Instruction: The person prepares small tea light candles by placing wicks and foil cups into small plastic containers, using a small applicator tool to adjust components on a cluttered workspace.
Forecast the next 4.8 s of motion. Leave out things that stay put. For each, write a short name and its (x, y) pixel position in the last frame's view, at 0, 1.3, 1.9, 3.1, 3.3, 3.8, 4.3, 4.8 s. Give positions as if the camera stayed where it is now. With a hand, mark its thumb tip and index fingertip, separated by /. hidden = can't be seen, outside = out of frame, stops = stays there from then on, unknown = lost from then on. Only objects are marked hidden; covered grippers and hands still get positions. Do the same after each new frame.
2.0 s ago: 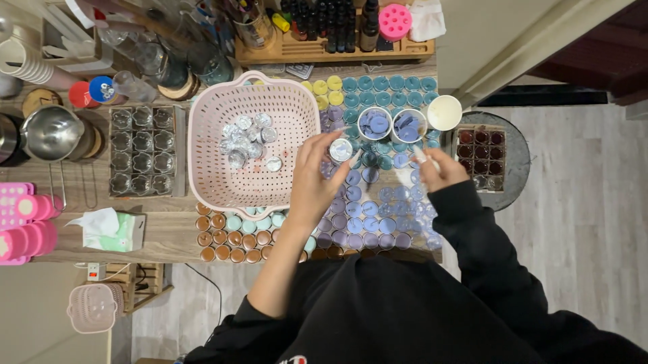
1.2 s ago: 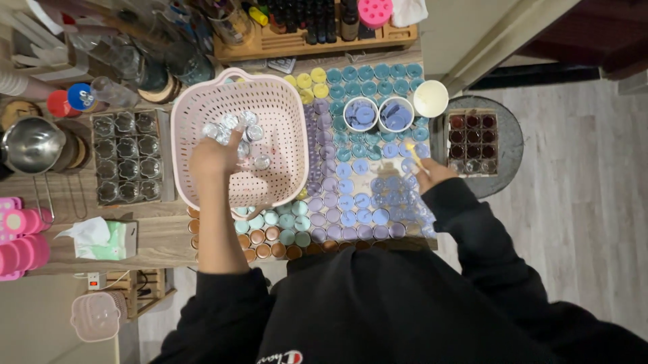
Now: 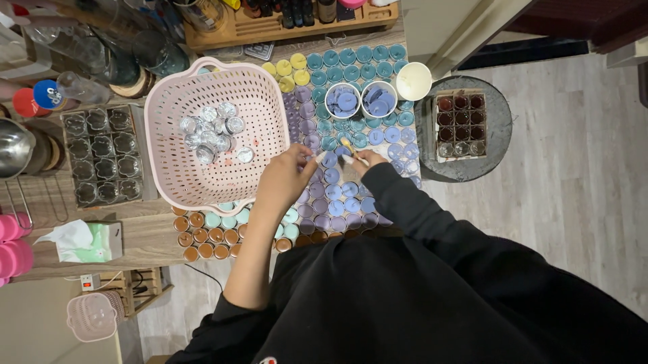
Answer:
small gold spoon tool: (353, 153) (370, 142) (370, 145) (386, 132) (380, 132) (375, 133) (389, 131) (383, 135)
foil tea light cup: (344, 157) (342, 161) hidden (349, 164) (341, 159) (348, 164) (357, 144) (354, 172)
periwinkle wax disc: (344, 155) (341, 157) (351, 163) (350, 160) (342, 157) (350, 162) (353, 166) (356, 170)
left hand: (317, 163)/(307, 157) (326, 143)/(358, 146) (338, 145)/(360, 137) (342, 141)/(352, 162) (322, 138)/(353, 167) (336, 139)/(356, 180) (353, 149)/(349, 133) (351, 151)/(357, 150)
right hand: (353, 163)/(358, 158) (357, 148)/(366, 155) (359, 151)/(351, 151) (377, 144)/(370, 154) (371, 155)/(370, 158) (366, 155)/(359, 159) (377, 149)/(373, 160) (368, 157)/(363, 164)

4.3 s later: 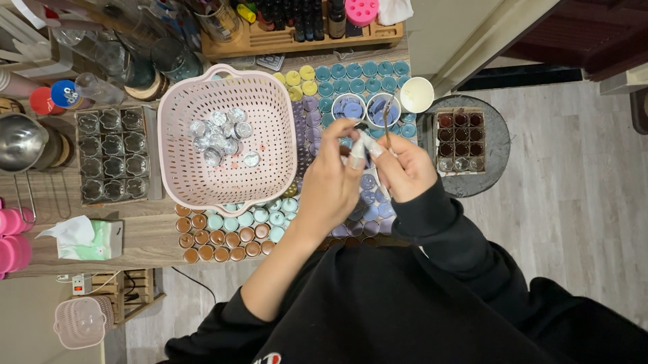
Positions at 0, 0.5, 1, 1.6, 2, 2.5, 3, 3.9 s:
small gold spoon tool: (388, 133) (382, 136) (439, 119) (403, 95) (407, 89) (430, 120) (374, 170) hidden
foil tea light cup: (358, 139) (354, 164) (330, 150) (276, 129) (232, 127) hidden hidden hidden
periwinkle wax disc: (354, 159) (356, 162) (394, 135) hidden hidden hidden hidden hidden
left hand: (354, 146)/(350, 133) (352, 149)/(357, 150) (313, 136)/(339, 149) (278, 134)/(274, 113) (233, 138)/(226, 123) (222, 123)/(193, 105) (301, 161)/(283, 137) (264, 163)/(240, 139)
right hand: (376, 150)/(372, 161) (367, 156)/(363, 163) (416, 136)/(409, 152) (397, 103)/(404, 104) (403, 97)/(408, 106) (424, 130)/(427, 138) (383, 182)/(382, 180) (327, 168)/(334, 157)

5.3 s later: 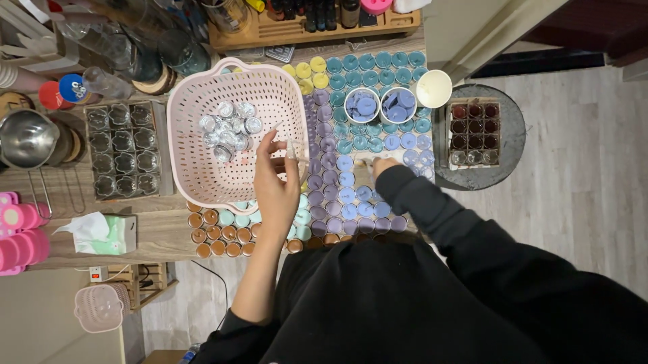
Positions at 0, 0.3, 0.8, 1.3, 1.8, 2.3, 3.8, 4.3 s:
small gold spoon tool: (367, 164) (369, 172) (359, 162) (346, 148) (367, 132) (408, 107) (422, 88) (375, 178)
foil tea light cup: (344, 164) (344, 164) (350, 164) (340, 160) (360, 161) (320, 153) (193, 114) hidden
periwinkle wax disc: (344, 163) (344, 163) (350, 162) (340, 159) (363, 160) (388, 133) hidden hidden
left hand: (290, 155)/(273, 132) (294, 158)/(276, 135) (289, 156)/(270, 132) (295, 157)/(290, 140) (353, 160)/(352, 136) (325, 152)/(324, 131) (221, 104)/(195, 99) (320, 174)/(317, 156)
right hand: (375, 170)/(379, 168) (377, 180)/(379, 179) (350, 171)/(361, 164) (350, 159)/(348, 158) (366, 149)/(351, 146) (401, 128)/(389, 126) (419, 109)/(424, 107) (387, 186)/(386, 182)

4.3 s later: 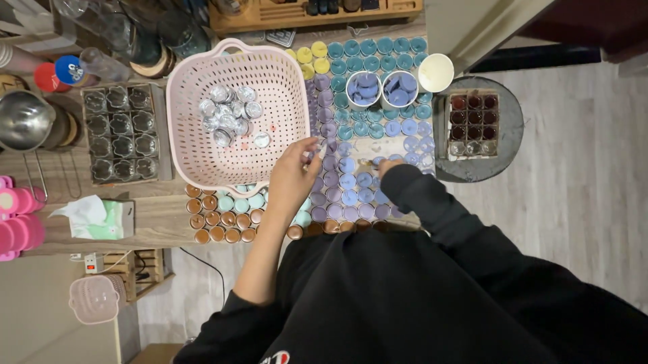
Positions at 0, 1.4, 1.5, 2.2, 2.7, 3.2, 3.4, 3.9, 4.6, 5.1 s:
small gold spoon tool: (373, 166) (350, 149) (350, 153) (355, 135) (356, 143) (353, 155) (356, 151) (446, 79) (361, 89) (417, 112)
foil tea light cup: (347, 166) (347, 166) (345, 162) (343, 162) (340, 168) (319, 161) (311, 159) (292, 153) (253, 125) (199, 110)
periwinkle wax disc: (347, 165) (347, 165) (345, 160) (344, 161) (341, 168) hidden hidden hidden (355, 92) hidden
left hand: (319, 157)/(316, 139) (297, 157)/(294, 143) (299, 156)/(296, 142) (340, 150)/(347, 130) (329, 145)/(353, 159) (328, 150)/(348, 156) (325, 149)/(345, 163) (275, 141)/(302, 145) (264, 136)/(254, 122) (218, 123)/(206, 110)
right hand: (385, 174)/(384, 171) (352, 162)/(360, 159) (350, 165)/(358, 162) (355, 147)/(355, 165) (353, 157)/(356, 152) (353, 165)/(351, 168) (350, 165)/(347, 167) (437, 86)/(437, 94) (358, 106)/(369, 105) (408, 126)/(416, 121)

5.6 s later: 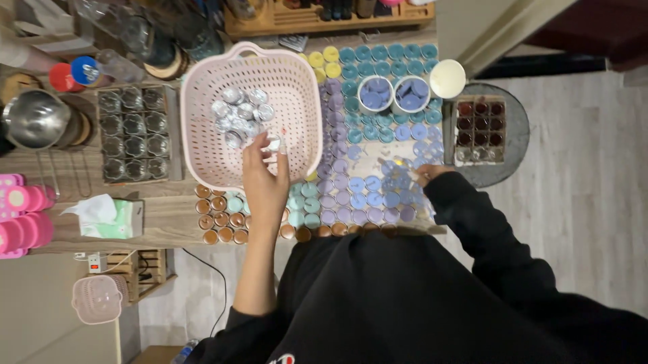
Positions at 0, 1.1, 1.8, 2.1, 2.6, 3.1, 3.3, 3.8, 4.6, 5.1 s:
small gold spoon tool: (407, 167) (398, 160) hidden hidden hidden (421, 150) (421, 152) (420, 158) (406, 156) (399, 151)
left hand: (281, 153)/(263, 133) (338, 167)/(334, 148) (346, 149)/(342, 131) (353, 146)/(349, 130) (361, 155)/(357, 137) (358, 154)/(355, 137) (364, 156)/(362, 139) (361, 152)/(359, 135) stops
right hand: (414, 178)/(419, 178) (411, 166)/(410, 164) (422, 135)/(421, 135) (428, 138)/(426, 135) (428, 154)/(427, 154) (424, 164)/(423, 165) (420, 164)/(420, 166) (419, 165)/(419, 167) (406, 160)/(407, 164) (396, 170)/(395, 175)

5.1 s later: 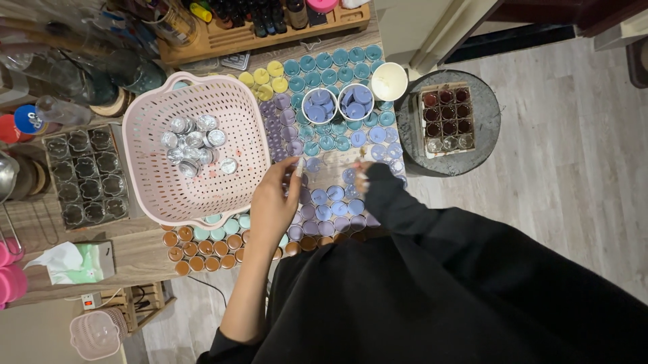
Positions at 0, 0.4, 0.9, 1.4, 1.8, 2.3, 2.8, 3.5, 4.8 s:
small gold spoon tool: (362, 158) (371, 155) (379, 142) (379, 136) (382, 144) (362, 151) (358, 158) (414, 83) hidden
white paper cup: (389, 81) (389, 81) (389, 81) (389, 81) (389, 81) (389, 81) (389, 81) (389, 81) (380, 127)
foil tea light cup: (379, 153) (378, 151) (377, 150) (376, 148) (378, 153) (348, 163) (344, 167) (329, 151) (177, 176)
periwinkle wax disc: (379, 152) (378, 150) (377, 149) (376, 147) (378, 152) (348, 161) (345, 165) (394, 99) hidden
left hand: (299, 174)/(295, 158) (299, 176)/(297, 161) (301, 177)/(298, 161) (308, 178)/(307, 162) (321, 181)/(320, 168) (331, 165)/(352, 169) (331, 164)/(351, 164) (333, 162)/(304, 127) (188, 169)/(154, 167)
right hand: (362, 177)/(362, 182) (375, 162)/(376, 164) (370, 151)/(387, 134) (372, 154)/(384, 133) (374, 157)/(388, 143) (348, 170)/(365, 148) (355, 167)/(357, 161) (407, 109)/(407, 115) (381, 125)/(384, 120)

